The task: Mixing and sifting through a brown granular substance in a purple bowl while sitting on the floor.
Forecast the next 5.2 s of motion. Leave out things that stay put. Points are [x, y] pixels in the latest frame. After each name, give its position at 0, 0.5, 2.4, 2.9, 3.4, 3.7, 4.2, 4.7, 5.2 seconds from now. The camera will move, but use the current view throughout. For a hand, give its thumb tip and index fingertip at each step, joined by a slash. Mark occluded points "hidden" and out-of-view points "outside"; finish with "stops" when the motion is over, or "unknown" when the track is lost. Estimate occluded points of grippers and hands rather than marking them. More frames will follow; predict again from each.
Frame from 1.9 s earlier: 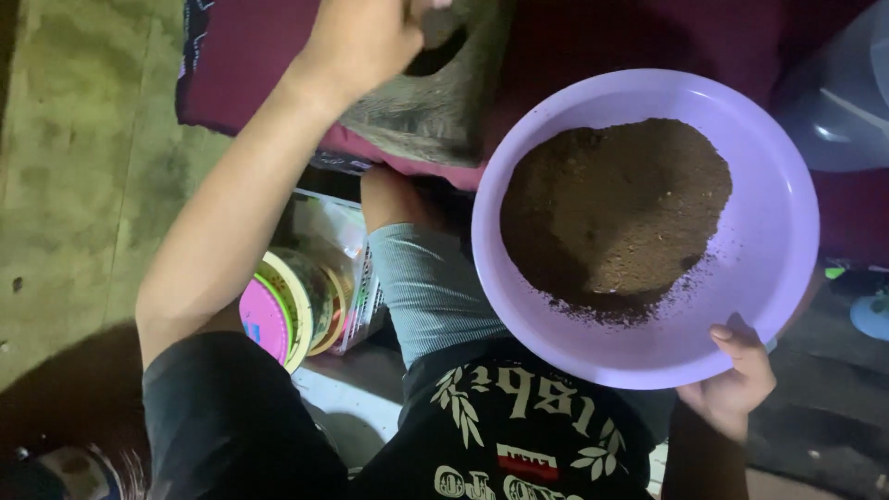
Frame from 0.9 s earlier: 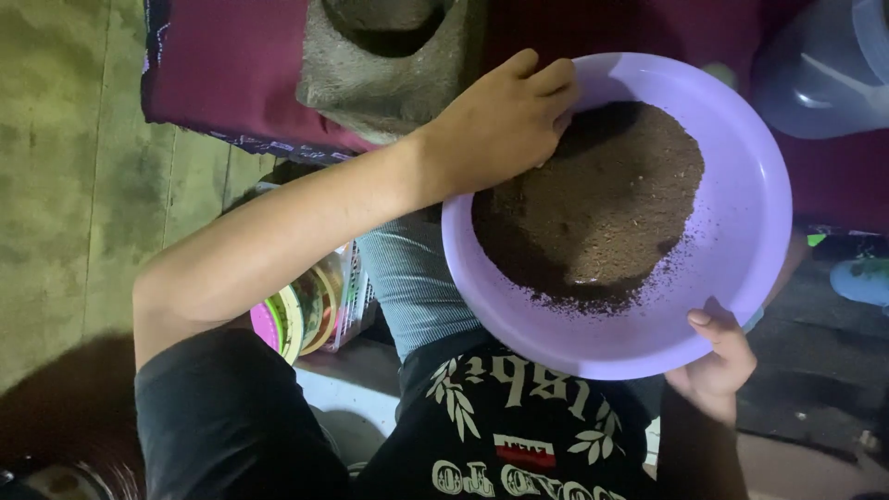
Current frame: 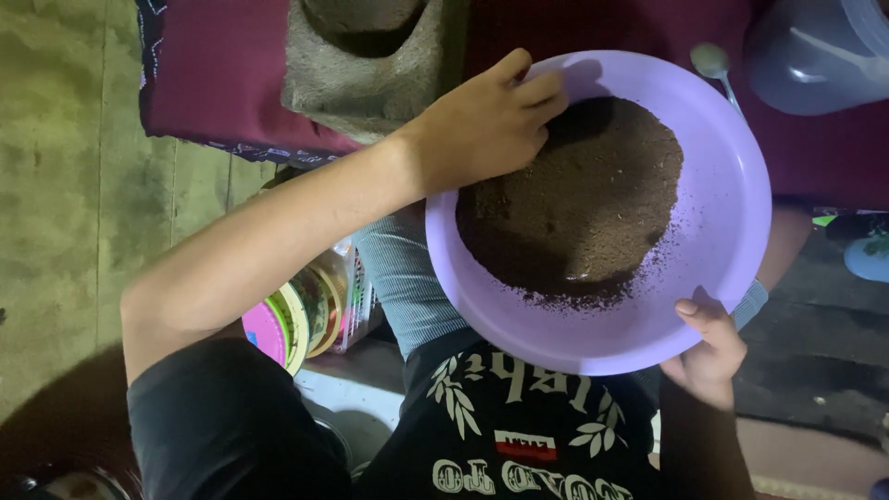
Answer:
purple plastic bowl of brown powder: [599, 212] [607, 210] [628, 200] [622, 188] [628, 193] [647, 185] [649, 166] [614, 201] [626, 184]
left hand: [524, 127]/[523, 120] [541, 112]/[535, 106] unknown
right hand: [648, 330]/[679, 310] [652, 331]/[685, 311] [712, 311]/[708, 298] [698, 303]/[702, 271] [668, 312]/[701, 291] [680, 314]/[690, 311] [684, 283]/[690, 268] [630, 307]/[636, 304] [640, 313]/[638, 303]

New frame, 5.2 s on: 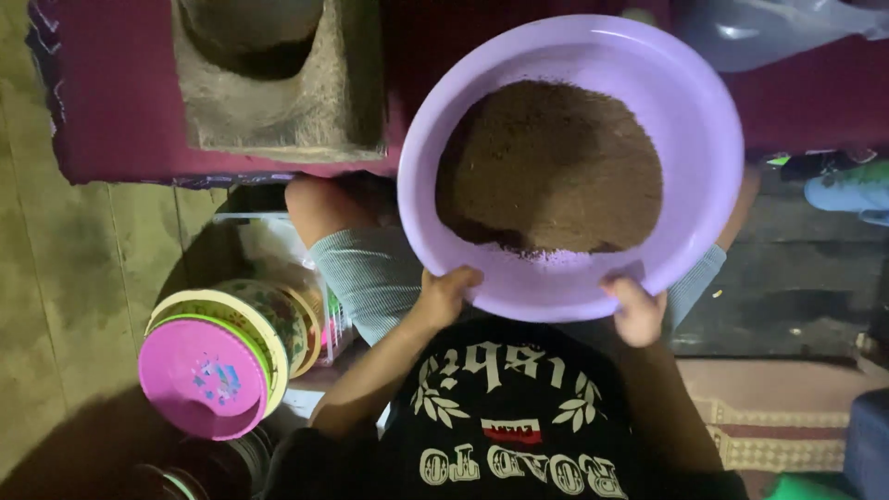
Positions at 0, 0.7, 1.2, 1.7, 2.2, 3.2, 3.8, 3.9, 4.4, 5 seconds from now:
purple plastic bowl of brown powder: [571, 168] [555, 169] [574, 166] [571, 163] [556, 163] [583, 155] [597, 169] [601, 171] [611, 171] [604, 191]
left hand: [478, 282]/[479, 272] [476, 275]/[471, 254] [476, 278]/[476, 273] [474, 270]/[474, 267] [477, 267]/[465, 241] [475, 274]/[479, 279] [485, 289]/[493, 266] [497, 309]/[498, 258] [533, 309]/[537, 300] [446, 274]/[457, 262]
right hand: [606, 288]/[603, 279] [595, 273]/[598, 274] [604, 275]/[612, 284] [601, 265]/[613, 274] [597, 263]/[613, 271] [606, 274]/[620, 278] [634, 291]/[633, 288] [645, 291]/[639, 289] [614, 287]/[633, 296] [719, 253]/[740, 183]

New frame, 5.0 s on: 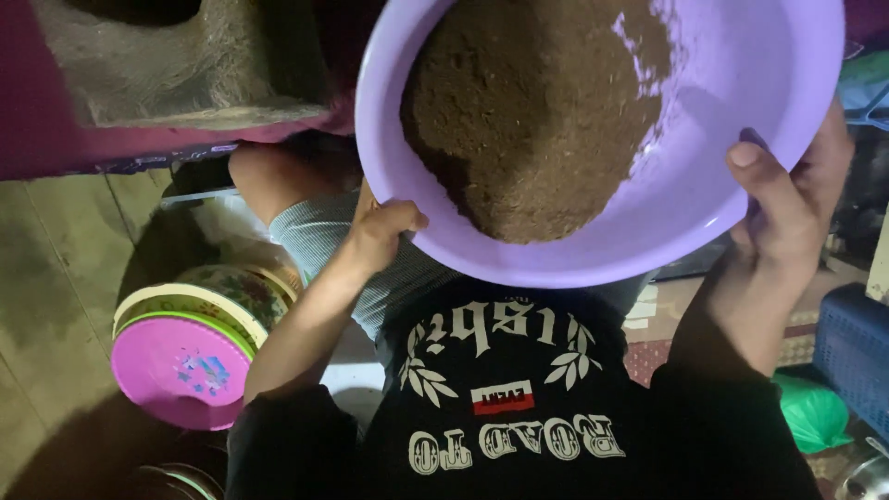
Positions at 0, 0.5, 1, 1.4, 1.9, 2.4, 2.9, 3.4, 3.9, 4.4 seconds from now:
purple plastic bowl of brown powder: [597, 97] [553, 62] [529, 88] [485, 66] [514, 65] [538, 65] stops
left hand: [415, 220]/[426, 205] [486, 210]/[477, 171] [433, 159]/[397, 134] [457, 195]/[430, 160] [460, 198]/[460, 172] [485, 202]/[490, 187] [487, 210]/[491, 191] [485, 213]/[489, 199] stops
right hand: [735, 162]/[767, 68] [606, 185]/[632, 147] [620, 174]/[613, 160] [641, 97]/[636, 86] outside [659, 30]/[659, 26] outside outside outside outside

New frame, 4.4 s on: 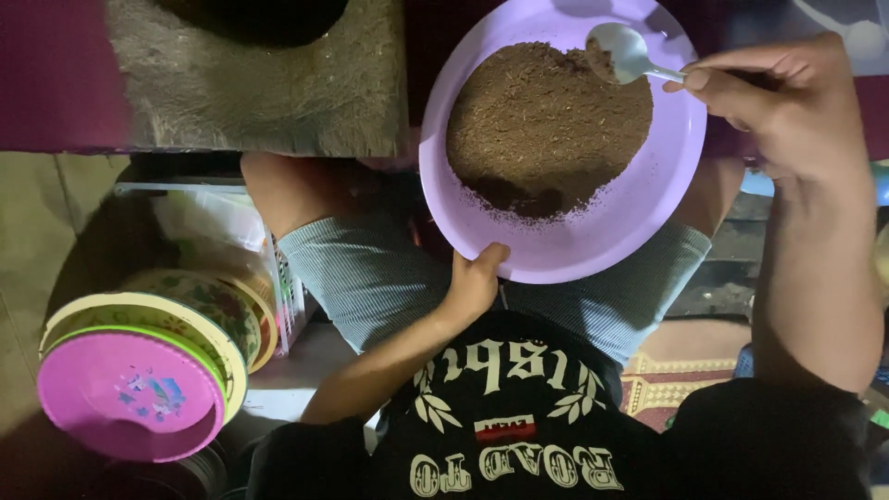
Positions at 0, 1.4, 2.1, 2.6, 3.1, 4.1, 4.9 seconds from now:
metal spoon: [650, 68] hidden [609, 49] [556, 154] [662, 88] [660, 83] [552, 220]
left hand: [499, 256]/[506, 249] [499, 249]/[495, 208] [496, 244]/[503, 225] [495, 244]/[499, 227] [494, 245]/[499, 229] [490, 247]/[500, 247] [505, 247]/[492, 238]
right hand: [692, 84]/[692, 59] outside [649, 85]/[650, 63] [607, 158]/[598, 143] [680, 126]/[694, 113] [681, 137]/[700, 80] [570, 229]/[575, 235]

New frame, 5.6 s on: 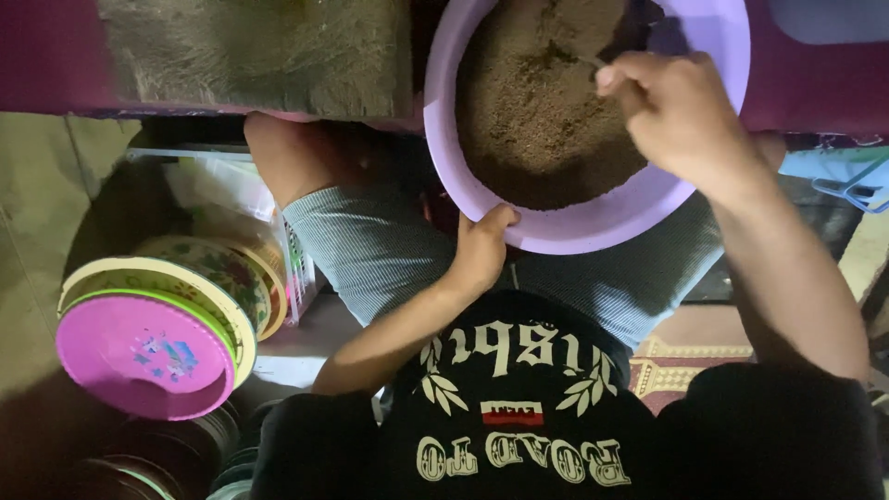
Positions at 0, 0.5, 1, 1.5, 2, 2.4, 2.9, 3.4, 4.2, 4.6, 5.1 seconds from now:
metal spoon: [590, 61] [606, 133] [665, 35] [643, 62] [622, 87] [654, 24] [641, 85] [630, 138] [638, 56] [559, 132] [640, 22]
right hand: [628, 88]/[600, 88] [657, 155]/[664, 173] [673, 98]/[687, 91] [598, 89]/[587, 65] [675, 124]/[681, 83] [669, 71]/[690, 51] [570, 64]/[566, 61] [704, 133]/[672, 120] [676, 96]/[679, 69] [616, 147]/[607, 116] [656, 85]/[674, 66]

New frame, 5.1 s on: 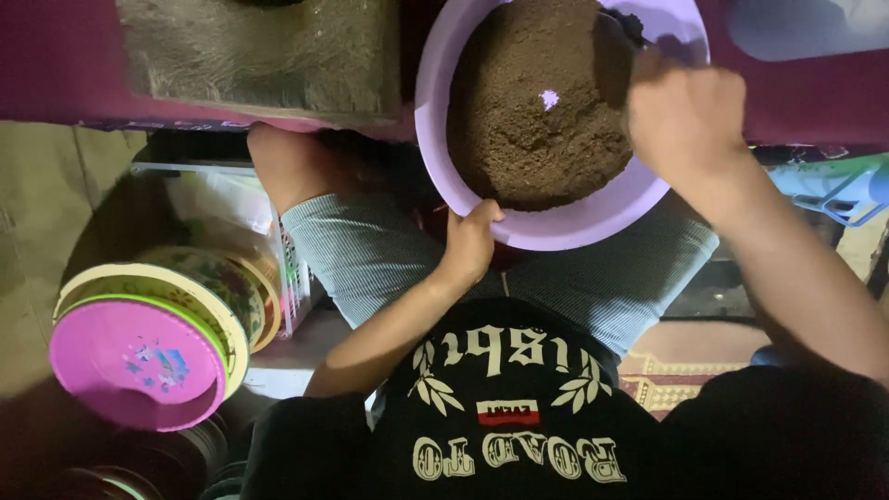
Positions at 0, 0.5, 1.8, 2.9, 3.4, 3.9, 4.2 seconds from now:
purple plastic bowl of brown powder: [563, 106] [563, 101] [542, 94] [578, 122] [603, 98] [574, 94] [575, 93]
metal spoon: [628, 33] [556, 104] [776, 6] hidden hidden hidden hidden
left hand: [489, 212]/[497, 212] [489, 210]/[497, 215] [471, 203]/[471, 194] [457, 196]/[453, 166] [462, 230]/[475, 225] [464, 199]/[466, 196] [462, 195]/[462, 190]
right hand: [646, 92]/[662, 74] [618, 102]/[601, 85] [775, 41]/[768, 33] [631, 222]/[644, 194] [584, 243]/[612, 232] [584, 220]/[604, 210] [597, 211]/[613, 213]

